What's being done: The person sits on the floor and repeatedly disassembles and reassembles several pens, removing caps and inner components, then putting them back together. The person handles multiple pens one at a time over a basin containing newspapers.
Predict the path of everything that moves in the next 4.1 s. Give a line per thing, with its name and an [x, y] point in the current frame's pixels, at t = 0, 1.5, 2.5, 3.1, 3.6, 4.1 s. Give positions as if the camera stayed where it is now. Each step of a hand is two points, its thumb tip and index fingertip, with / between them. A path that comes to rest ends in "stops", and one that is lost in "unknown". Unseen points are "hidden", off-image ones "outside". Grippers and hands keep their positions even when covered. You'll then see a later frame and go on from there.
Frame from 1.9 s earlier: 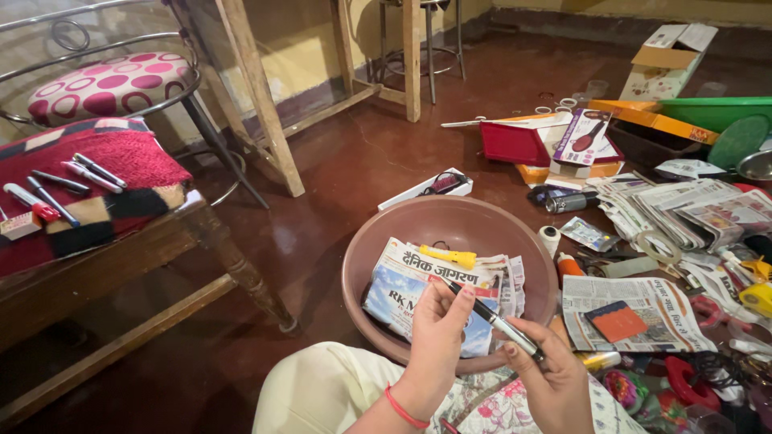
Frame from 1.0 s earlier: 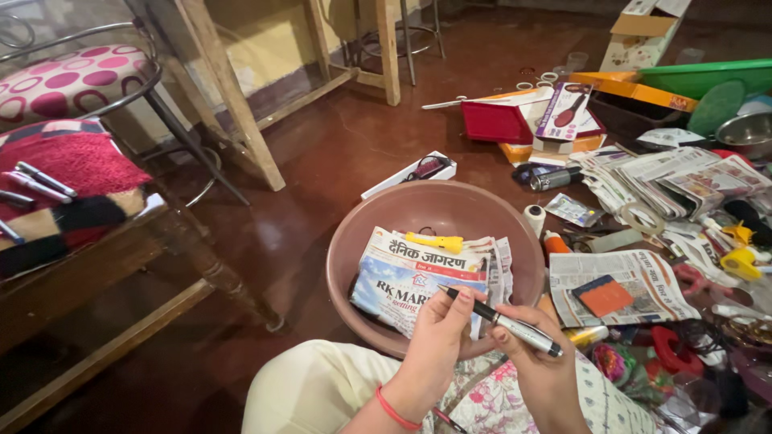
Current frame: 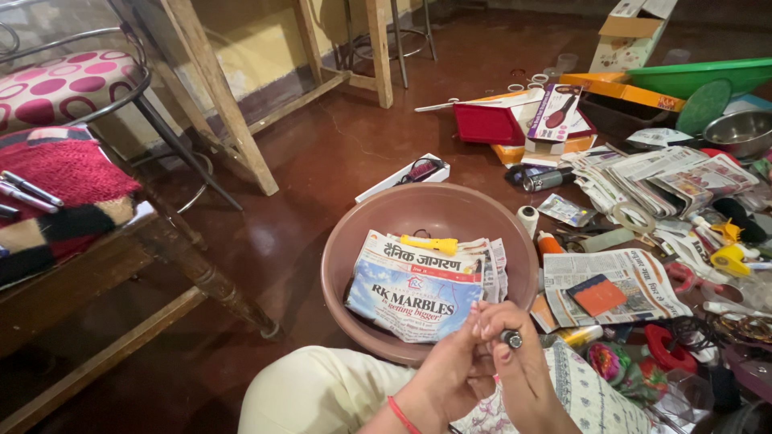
black and silver marker pen: [508, 336] [500, 353] [464, 392] [468, 389] [462, 396] [450, 401]
left hand: [473, 307]/[490, 330] [479, 322]/[500, 351] [483, 319]/[511, 345] [479, 317]/[502, 339] [481, 322]/[506, 342] [485, 320]/[505, 346]
right hand: [497, 345]/[487, 333] [487, 354]/[501, 342] [452, 398]/[473, 377] [451, 388]/[473, 376] [444, 397]/[468, 380] [429, 414]/[461, 391]

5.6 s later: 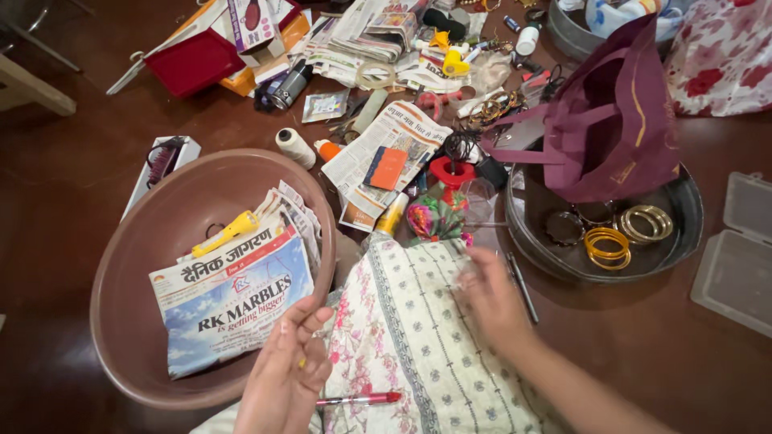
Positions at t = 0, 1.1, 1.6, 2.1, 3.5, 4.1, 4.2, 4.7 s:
slim red pen: [352, 399] [352, 399] [352, 399] [358, 377] [294, 372] [261, 370] [252, 372] [220, 376]
red pen cap with silver clip: [384, 397] [384, 397] [384, 397] [385, 356] [386, 290] [331, 295] [324, 296] [300, 299]
left hand: [283, 323]/[310, 302] [257, 352]/[292, 314] [315, 392]/[310, 355] [342, 399]/[339, 387] [280, 372]/[303, 354] [261, 359]/[270, 343] [251, 359]/[264, 343] [215, 370]/[236, 350]
right hand: [471, 280]/[469, 257] [344, 355]/[327, 337] [363, 317]/[356, 307] [406, 345]/[402, 342] [399, 291]/[393, 285] [343, 297]/[340, 295] [337, 297]/[334, 294] [314, 303]/[309, 293]

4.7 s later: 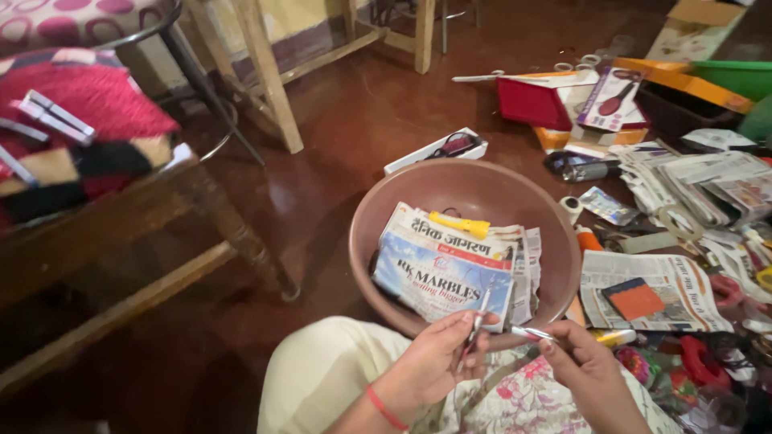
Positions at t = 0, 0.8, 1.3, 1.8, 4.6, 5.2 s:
slim red pen: [474, 329] [472, 299] [469, 315] [491, 332] hidden hidden
red pen cap with silver clip: [531, 334] [526, 332] [544, 355] [574, 377] hidden hidden
roll of clear tape: [675, 221] [675, 221] [675, 221] [675, 221] [690, 206] [661, 225]
left hand: [466, 320]/[488, 323] [463, 313]/[469, 327] [477, 330]/[484, 335] [502, 354]/[502, 355] unknown
right hand: [543, 349]/[540, 337] [536, 342]/[528, 337] [553, 370]/[552, 365] [577, 388]/[577, 383] [670, 238]/[669, 219] [678, 241]/[688, 224]

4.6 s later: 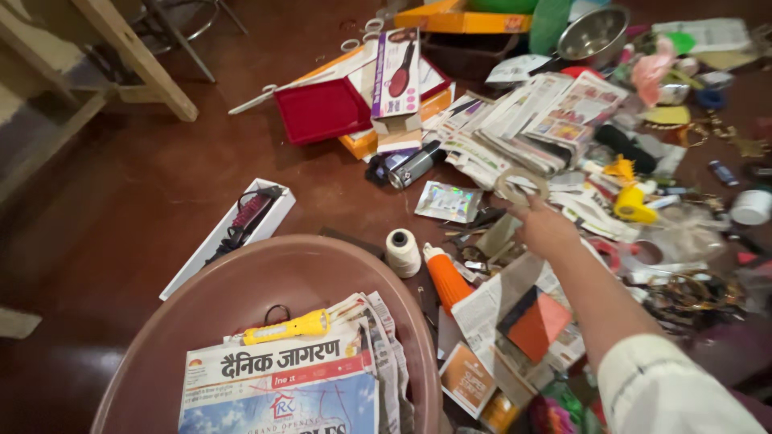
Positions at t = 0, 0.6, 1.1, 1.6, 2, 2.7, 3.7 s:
roll of clear tape: [521, 188] [497, 243] outside outside outside outside outside
right hand: [521, 233]/[509, 210] [529, 255]/[528, 227] [440, 432]/[429, 379] [322, 409]/[314, 388] outside/[285, 431] [317, 424]/[307, 415] [327, 421]/[314, 411]

